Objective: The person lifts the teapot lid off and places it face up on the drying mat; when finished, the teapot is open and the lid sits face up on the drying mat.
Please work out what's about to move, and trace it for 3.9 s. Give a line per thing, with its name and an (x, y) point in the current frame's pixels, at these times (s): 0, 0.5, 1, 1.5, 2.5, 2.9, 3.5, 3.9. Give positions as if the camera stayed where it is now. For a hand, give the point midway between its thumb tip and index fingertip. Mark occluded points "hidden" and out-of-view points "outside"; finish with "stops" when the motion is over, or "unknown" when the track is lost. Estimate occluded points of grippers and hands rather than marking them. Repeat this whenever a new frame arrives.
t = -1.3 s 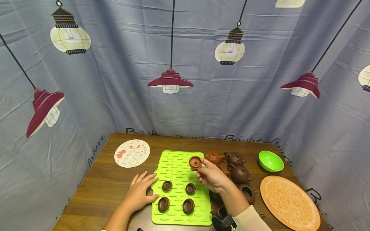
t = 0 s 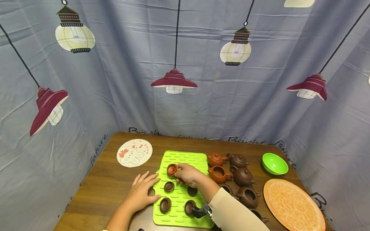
right hand: (177, 173) (175, 175) (176, 176) (186, 168) (232, 161) (250, 164) (251, 172) (251, 174)

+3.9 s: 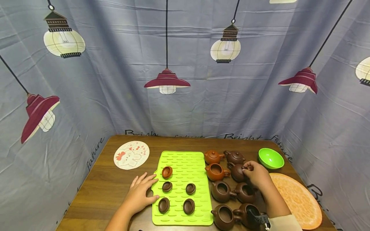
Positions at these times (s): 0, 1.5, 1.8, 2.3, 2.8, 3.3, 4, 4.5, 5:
dark brown clay teapot lid: (242, 169) (244, 162) (241, 161) (234, 159) (225, 159) (210, 157) (193, 163) (188, 170) (188, 174)
right hand: (248, 170) (247, 165) (246, 165) (242, 162) (232, 163) (218, 161) (200, 165) (194, 172) (194, 176)

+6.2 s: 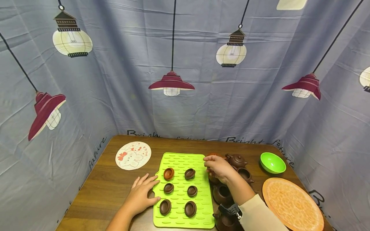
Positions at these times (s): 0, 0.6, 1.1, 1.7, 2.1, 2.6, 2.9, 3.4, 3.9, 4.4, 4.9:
small reddish clay teapot lid: (215, 157) (215, 157) (215, 156) (216, 154) (219, 152) (216, 152) (212, 152) (197, 152) (181, 155) (171, 159) (171, 161)
right hand: (208, 162) (221, 152) (218, 156) (221, 154) (222, 153) (219, 153) (215, 153) (200, 153) (184, 157) (175, 161) (174, 164)

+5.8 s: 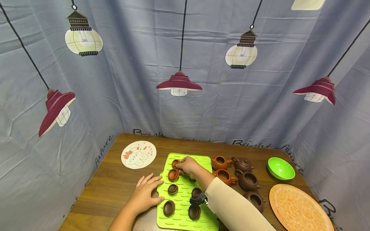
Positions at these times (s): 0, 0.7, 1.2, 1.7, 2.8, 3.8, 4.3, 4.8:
small dark brown teapot lid: (243, 162) (243, 162) (243, 162) (243, 162) (246, 160) (253, 159) (252, 158) (250, 157)
right hand: (181, 164) (209, 158) (236, 161) (251, 160) (251, 162) (255, 161) stops

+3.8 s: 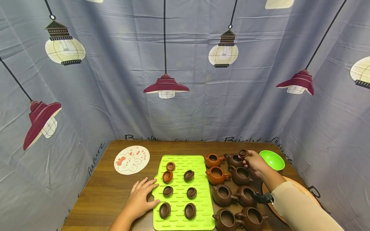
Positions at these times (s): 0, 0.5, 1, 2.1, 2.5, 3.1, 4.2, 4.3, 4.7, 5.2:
small dark brown teapot lid: (243, 153) (242, 153) (240, 152) (217, 152) (210, 152) (201, 156) (188, 165) stops
right hand: (245, 155) (245, 153) (243, 153) (220, 154) (214, 155) (205, 158) (194, 167) (194, 166) (197, 166) (207, 162)

